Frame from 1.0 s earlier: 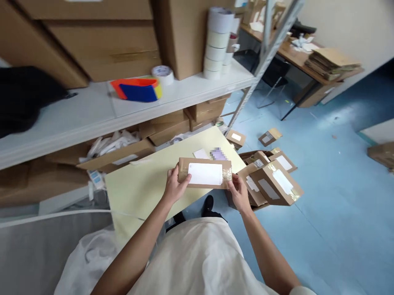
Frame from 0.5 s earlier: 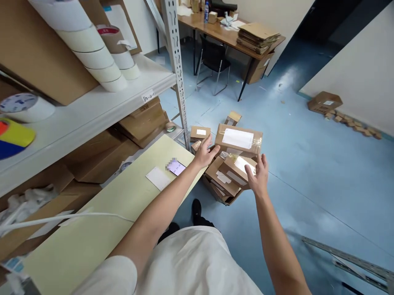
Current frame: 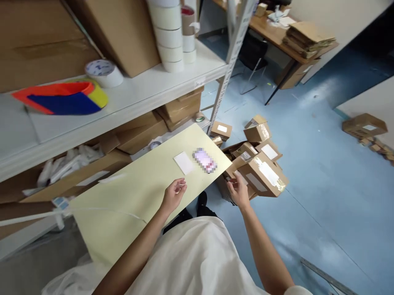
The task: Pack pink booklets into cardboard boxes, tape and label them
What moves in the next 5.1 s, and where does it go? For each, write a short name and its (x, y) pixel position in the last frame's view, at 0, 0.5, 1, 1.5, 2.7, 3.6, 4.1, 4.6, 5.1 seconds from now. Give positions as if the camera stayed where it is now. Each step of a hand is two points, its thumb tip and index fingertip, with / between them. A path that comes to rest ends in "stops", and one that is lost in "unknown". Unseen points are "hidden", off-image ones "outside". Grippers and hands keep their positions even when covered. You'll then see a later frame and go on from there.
pink booklet: hidden hidden hidden outside outside hidden outside (115, 243) (110, 246)
left hand: (185, 186)/(184, 181) (167, 199)/(167, 197) (154, 203)/(152, 201) outside outside outside outside (139, 236)/(140, 228) (136, 236)/(142, 222)
right hand: (229, 182)/(231, 173) (202, 174)/(204, 165) (183, 174)/(180, 167) (120, 258)/(111, 255) outside outside (104, 291)/(108, 261) (141, 194)/(144, 187) (142, 198)/(133, 186)

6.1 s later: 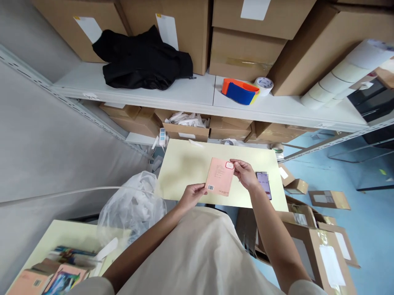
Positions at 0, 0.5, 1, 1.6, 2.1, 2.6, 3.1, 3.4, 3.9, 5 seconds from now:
pink booklet: (220, 176) (219, 175) (218, 170) (214, 172) (208, 169) (178, 150) stops
orange and blue tape dispenser: (240, 91) (240, 91) (240, 91) (240, 91) (240, 91) (240, 91) (240, 91) (240, 91) (241, 92) (234, 180)
left hand: (208, 190)/(211, 186) (207, 187)/(209, 185) (202, 176)/(209, 178) (204, 175)/(206, 174) (199, 177)/(198, 165) (169, 157)/(172, 151) (169, 157)/(171, 151) (187, 141)/(191, 136) (248, 90)/(243, 89) (232, 189)/(230, 179)
right hand: (234, 163)/(231, 162) (233, 163)/(229, 160) (224, 158)/(222, 159) (226, 175)/(223, 172) (217, 169)/(215, 168) (181, 151)/(183, 150) (182, 152)/(184, 150) (209, 128)/(211, 126) (253, 88)/(256, 84) (240, 191)/(242, 183)

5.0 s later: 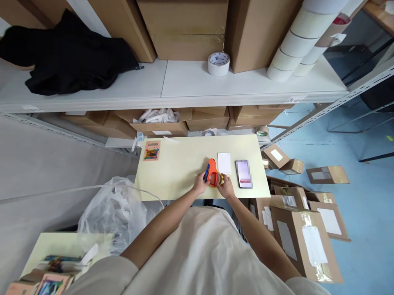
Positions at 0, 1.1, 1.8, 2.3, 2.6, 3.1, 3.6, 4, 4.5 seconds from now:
small white foam wrap sheet: hidden hidden (147, 215) (135, 196) (149, 183) (156, 183) (172, 220) stops
long white foam wrap sheet: hidden hidden hidden hidden hidden hidden hidden (114, 222) (67, 215)
left hand: (209, 182)/(207, 172) (157, 208)/(154, 202) (118, 225)/(119, 219) (87, 222)/(74, 207) (82, 226)/(85, 222) (92, 209)/(99, 205) (114, 229)/(119, 216) (108, 228)/(108, 221) (74, 223)/(71, 208)
right hand: (217, 183)/(220, 174) (190, 183)/(186, 175) (118, 217)/(118, 220) (89, 213)/(84, 211) (72, 198)/(80, 199) (130, 170)/(135, 170) (120, 209)/(120, 212) (115, 211)/(116, 214) (67, 208)/(75, 205)

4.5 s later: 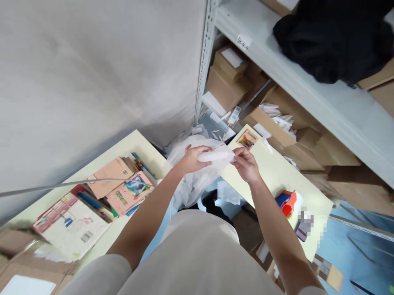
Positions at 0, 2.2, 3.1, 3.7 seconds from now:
long white foam wrap sheet: (215, 156) (251, 179) (293, 183) (255, 173)
left hand: (210, 164)/(212, 149) (219, 184)/(222, 167) (294, 170)/(294, 169) (245, 178)/(246, 167)
right hand: (234, 156)/(234, 157) (232, 173)/(231, 167) (313, 195)/(314, 190) (271, 197)/(279, 188)

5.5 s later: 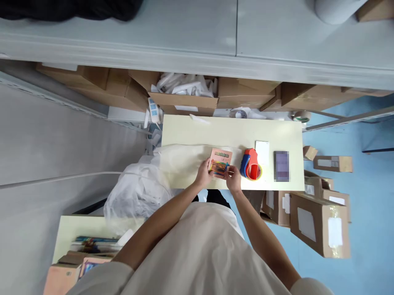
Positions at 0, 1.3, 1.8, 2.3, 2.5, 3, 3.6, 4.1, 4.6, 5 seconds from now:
pink booklet: (220, 162) (223, 166) (213, 159) (225, 160) (220, 157) (208, 158) (214, 159) (204, 162) (177, 128) (178, 131)
long white foam wrap sheet: (191, 162) (199, 169) (198, 163) (208, 160) (203, 159) (201, 158) (210, 157) (204, 159) (177, 126) (178, 129)
left hand: (211, 170)/(211, 156) (219, 166)/(227, 170) (212, 172)/(211, 164) (219, 163)/(219, 163) (215, 157)/(219, 160) unknown
right hand: (225, 168)/(227, 167) (218, 181)/(221, 170) (214, 176)/(212, 171) (231, 170)/(234, 164) (221, 170)/(224, 162) (213, 169)/(216, 162) (214, 172)/(218, 164) (210, 175)/(213, 166) (185, 146)/(185, 137) (192, 160)/(193, 150)

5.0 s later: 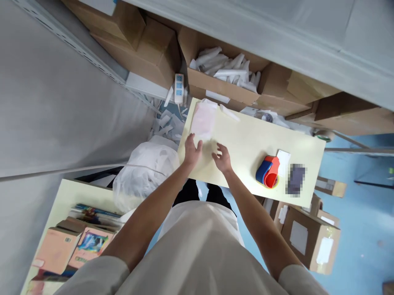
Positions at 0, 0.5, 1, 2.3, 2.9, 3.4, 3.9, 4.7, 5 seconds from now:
left hand: (202, 140)/(196, 134) (194, 218)/(193, 208) outside outside outside outside outside outside outside
right hand: (214, 154)/(216, 143) (217, 195)/(213, 187) outside outside outside outside outside outside (244, 288)/(247, 266)

